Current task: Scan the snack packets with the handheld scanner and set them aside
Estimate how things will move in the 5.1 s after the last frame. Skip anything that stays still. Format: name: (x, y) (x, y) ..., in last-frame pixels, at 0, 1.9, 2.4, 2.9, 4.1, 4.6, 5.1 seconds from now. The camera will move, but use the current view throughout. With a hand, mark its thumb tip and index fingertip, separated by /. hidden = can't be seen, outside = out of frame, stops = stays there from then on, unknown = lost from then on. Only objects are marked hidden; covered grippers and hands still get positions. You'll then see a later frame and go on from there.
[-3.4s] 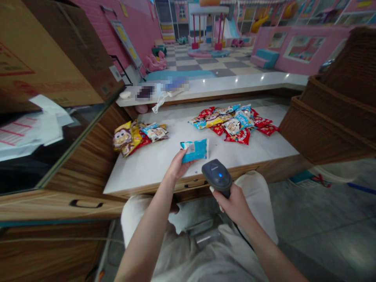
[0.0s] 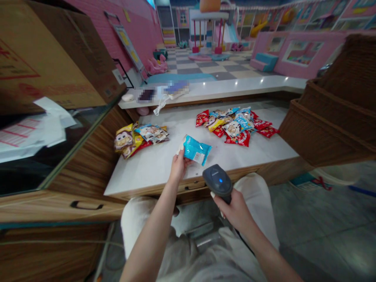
handheld barcode scanner: (218, 181) (220, 178) (228, 176) (227, 177) (215, 175) stops
blue snack packet: (196, 150) (146, 129) (141, 131) stops
red snack packet: (203, 118) (203, 118) (204, 115) (197, 121) (198, 152) (197, 152) (196, 155)
left hand: (185, 145)/(188, 151) (154, 128)/(146, 119) (200, 129)/(200, 115) (196, 130)/(194, 122) (195, 154)/(195, 150) (195, 152)/(194, 151) (189, 148)/(190, 156)
right hand: (215, 195)/(219, 201) (215, 192)/(220, 197) (223, 187)/(224, 191) (222, 188)/(225, 193) (211, 189)/(216, 197) stops

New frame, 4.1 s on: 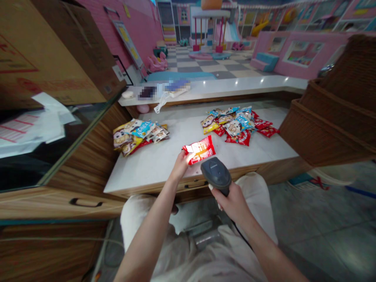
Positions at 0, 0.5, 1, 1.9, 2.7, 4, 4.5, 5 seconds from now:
handheld barcode scanner: (216, 174) (217, 174) (214, 176) (215, 176) (221, 176) (229, 171) (229, 172) (220, 177)
red snack packet: (199, 150) (198, 150) (197, 154) (198, 153) (166, 143) (150, 148) stops
yellow snack packet: (209, 124) (209, 124) (209, 124) (209, 124) (209, 124) (212, 124) (201, 129) (193, 148)
left hand: (196, 153)/(195, 148) (196, 150)/(195, 149) (190, 147)/(190, 154) (188, 146)/(193, 150) (163, 145)/(164, 144) (210, 136)/(210, 121) (201, 135)/(200, 128) (189, 149)/(188, 145)
right hand: (211, 188)/(217, 196) (212, 189)/(217, 196) (210, 190)/(215, 196) (210, 191)/(215, 198) (214, 189)/(219, 197) (223, 182)/(228, 189) (223, 185)/(229, 191) (216, 191)/(221, 198)

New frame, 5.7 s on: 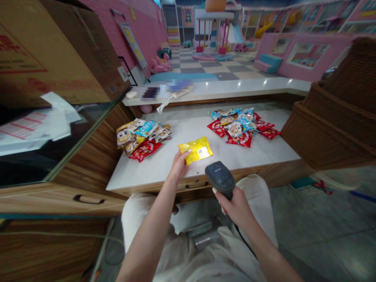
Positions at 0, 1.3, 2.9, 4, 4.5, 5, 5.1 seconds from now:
yellow snack packet: (196, 150) (149, 147) (145, 153) stops
blue snack packet: (239, 126) (239, 126) (197, 150) (198, 149) (151, 130) (138, 142) (138, 142)
left hand: (192, 150)/(191, 147) (157, 155)/(153, 144) (194, 145)/(199, 146) (193, 144)/(199, 148) (156, 139)/(147, 127) (158, 139)/(146, 126) (172, 139)/(164, 125)

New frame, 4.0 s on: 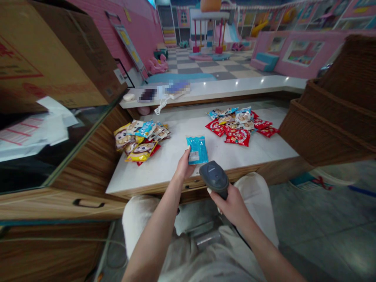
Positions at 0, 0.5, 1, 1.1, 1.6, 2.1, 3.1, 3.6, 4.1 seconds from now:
handheld barcode scanner: (214, 178) (217, 178) (220, 176) (223, 176) (247, 176) (245, 175) (219, 177) (219, 177) hidden
blue snack packet: (197, 150) (149, 132) (137, 144) stops
red snack packet: (238, 137) (238, 137) (238, 137) (238, 137) (241, 135) (224, 136) (202, 147) (203, 148) (187, 138)
left hand: (192, 144)/(198, 148) (155, 140)/(145, 129) (157, 140)/(144, 128) (171, 140)/(162, 126) (243, 145)/(241, 132) (224, 140)/(223, 136) (195, 143)/(202, 146) (195, 142)/(202, 146) (189, 143)/(185, 135)
right hand: (211, 191)/(214, 194) (211, 191)/(216, 198) (216, 189)/(220, 195) (218, 189)/(223, 195) (240, 187)/(244, 194) (239, 187)/(243, 194) (216, 190)/(219, 194) (215, 190)/(219, 196) unknown

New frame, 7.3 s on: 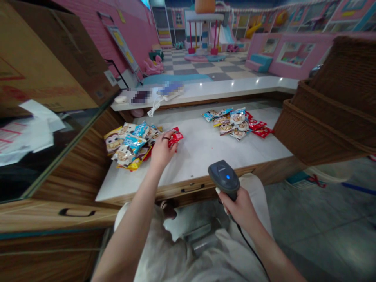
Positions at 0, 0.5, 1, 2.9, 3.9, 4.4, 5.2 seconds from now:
handheld barcode scanner: (224, 178) (231, 174) (242, 171) (220, 177) (226, 175) (237, 171) (231, 178)
yellow snack packet: (221, 121) (221, 121) (222, 119) (202, 151) (169, 135) (164, 138) (164, 138)
blue snack packet: (210, 115) (210, 115) (210, 115) (210, 115) (210, 115) (210, 112) (207, 144)
left hand: (178, 142)/(175, 136) (200, 138)/(196, 127) (219, 125)/(221, 118) (194, 148)/(195, 149) (175, 141)/(175, 130) (212, 122)/(210, 111) (201, 150)/(204, 145)
right hand: (218, 191)/(224, 199) (226, 187)/(230, 195) (237, 181)/(241, 190) (214, 190)/(219, 197) (219, 187)/(224, 194) (230, 180)/(234, 186) (227, 191)/(231, 198)

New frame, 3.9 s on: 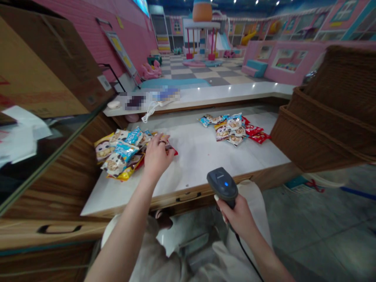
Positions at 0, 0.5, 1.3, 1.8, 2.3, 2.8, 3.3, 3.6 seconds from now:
handheld barcode scanner: (223, 186) (234, 180) (228, 189) (226, 191) (222, 187) (223, 187) (226, 189) (229, 186)
blue snack packet: (206, 120) (207, 117) (204, 151) (196, 152) (195, 155) (196, 155) (158, 135) (154, 141)
left hand: (170, 149)/(170, 136) (209, 128)/(207, 116) (198, 157)/(200, 151) (179, 152)/(188, 154) (175, 151)/(184, 151) (176, 151)/(184, 153) (159, 142)/(159, 136) (161, 142)/(159, 136)
right hand: (215, 198)/(221, 206) (228, 190)/(231, 197) (224, 203)/(228, 211) (221, 206)/(225, 211) (216, 202)/(220, 208) (217, 203)/(222, 209) (219, 203)/(225, 212) (222, 201)/(227, 209)

